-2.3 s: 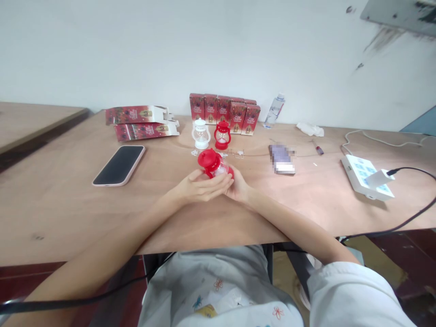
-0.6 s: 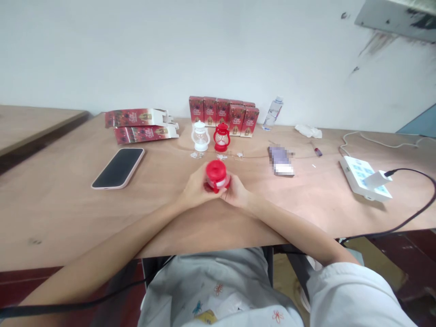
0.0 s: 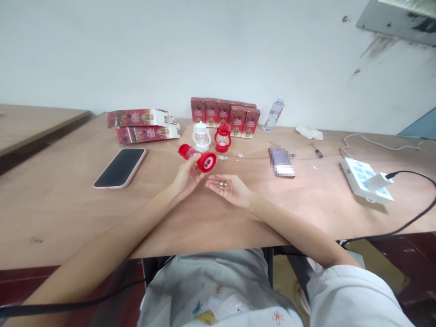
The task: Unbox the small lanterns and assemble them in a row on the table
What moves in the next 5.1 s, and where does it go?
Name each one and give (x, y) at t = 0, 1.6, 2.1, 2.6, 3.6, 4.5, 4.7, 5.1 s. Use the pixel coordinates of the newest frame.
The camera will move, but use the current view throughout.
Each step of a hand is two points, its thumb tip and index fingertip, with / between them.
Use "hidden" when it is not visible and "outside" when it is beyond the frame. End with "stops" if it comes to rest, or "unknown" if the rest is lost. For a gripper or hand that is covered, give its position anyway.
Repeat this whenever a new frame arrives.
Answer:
red mini lantern: (198, 158) (187, 156) (187, 157) (204, 163) (236, 137) stops
small silver button batteries: (223, 183) (238, 154) (234, 156) stops
left hand: (202, 154)/(206, 155) (198, 156)/(199, 153) (200, 158)/(200, 154) (218, 175)/(212, 157) (221, 190)/(225, 185) (230, 178)/(232, 167) stops
right hand: (217, 176)/(211, 175) (235, 154)/(238, 152) (238, 153)/(238, 154) (217, 154)/(213, 144) (240, 141)/(247, 134) (248, 129)/(249, 125) (247, 115)/(244, 105) (230, 123)/(238, 110)

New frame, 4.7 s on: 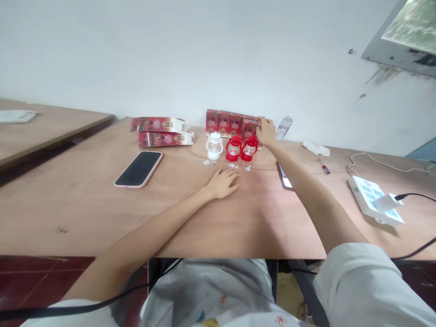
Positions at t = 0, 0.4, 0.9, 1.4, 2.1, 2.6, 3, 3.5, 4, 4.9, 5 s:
red printed lantern box: (249, 130) (249, 128) (249, 141) (231, 169) (236, 170) (211, 148) (206, 163) (204, 163) (212, 170) (215, 167) (216, 167)
left hand: (238, 186)/(240, 176) (238, 186)/(240, 176) (230, 171)/(224, 159) (216, 164)/(216, 165) (226, 176)/(216, 162) (213, 163)/(184, 133) (217, 175)/(203, 154) (222, 182)/(222, 171) (228, 190)/(226, 182) (226, 191)/(231, 175) (225, 187)/(233, 175)
right hand: (258, 128)/(256, 119) (241, 134)/(250, 123) (266, 143)/(274, 129) unknown

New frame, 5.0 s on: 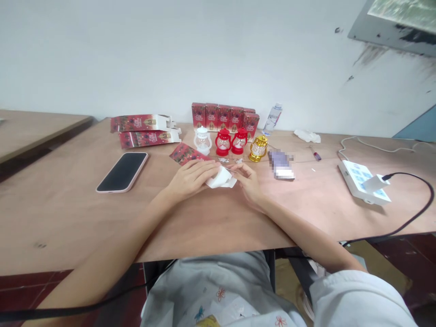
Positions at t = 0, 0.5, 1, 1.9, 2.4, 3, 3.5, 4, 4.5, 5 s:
red printed lantern box: (202, 164) (202, 166) (177, 158) (122, 153) stops
gold mini lantern: (258, 149) (258, 149) (258, 149) (259, 148) (220, 167) (207, 166) (212, 173) (211, 172) (212, 173) (205, 165)
thin wire lantern handle: hidden hidden hidden hidden hidden (234, 162) (234, 175) (233, 174) (233, 174) (234, 164)
left hand: (215, 184)/(221, 171) (215, 185)/(223, 170) (190, 162)/(199, 158) (138, 147)/(136, 144) (224, 178)/(218, 160) (200, 159)/(197, 161) (203, 163)/(202, 167) (204, 162)/(201, 169) (204, 163)/(203, 170) (201, 162)/(194, 158)
right hand: (230, 173)/(232, 171) (227, 178)/(230, 170) (231, 174)/(234, 163) (257, 151)/(257, 137) (223, 175)/(230, 154) (238, 166)/(234, 173) (227, 172)/(230, 179) (229, 173)/(234, 176) (229, 172)/(235, 176) (242, 160)/(242, 167)

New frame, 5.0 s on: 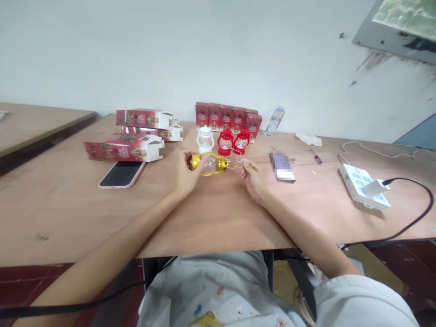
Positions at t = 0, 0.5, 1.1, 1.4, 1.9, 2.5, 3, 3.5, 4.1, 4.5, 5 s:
gold mini lantern: (208, 163) (197, 160) (191, 158) (192, 160) (194, 162) (196, 165) (203, 165) (216, 182) (214, 179) stops
thin wire lantern handle: (236, 164) (224, 189) (230, 197) (238, 188) (251, 171) (254, 159) stops
small white battery cover: hidden hidden (181, 150) (182, 150) (185, 151) (195, 158) (202, 163) (217, 183) (215, 180) (216, 179) (216, 176)
left hand: (204, 161)/(196, 156) (197, 154)/(183, 149) (197, 154)/(182, 145) (196, 154)/(181, 144) (198, 154)/(185, 147) (195, 149)/(194, 151) (217, 172)/(208, 154) (219, 181)/(222, 173) (219, 180)/(219, 170) stops
right hand: (244, 160)/(244, 167) (228, 176)/(227, 173) (227, 186)/(224, 189) (238, 179)/(236, 181) (254, 169)/(254, 168) (259, 161)/(254, 158) (245, 161)/(245, 163) (223, 181)/(221, 182) (222, 184)/(221, 185) (221, 184)/(217, 185) (220, 187)/(214, 183)

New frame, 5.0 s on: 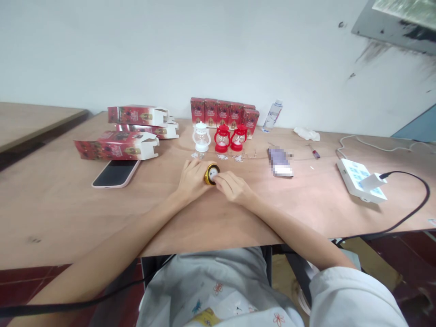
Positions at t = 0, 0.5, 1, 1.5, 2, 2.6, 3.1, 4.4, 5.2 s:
small white battery cover: (213, 174) (238, 199) (268, 230) (268, 230) (264, 229) (248, 153) stops
left hand: (218, 177)/(216, 167) (217, 175)/(216, 167) (213, 173)/(212, 163) (210, 172)/(208, 161) (210, 171)/(208, 161) (211, 174)/(209, 163) (215, 175)/(215, 167) (218, 180)/(219, 171) (217, 180)/(219, 171)
right hand: (217, 184)/(211, 180) (220, 176)/(216, 171) (225, 168)/(221, 168) (262, 214)/(256, 215) (270, 225)/(266, 231) (251, 151)/(250, 152) (220, 178)/(214, 176) (221, 182)/(217, 183) (220, 182)/(215, 181)

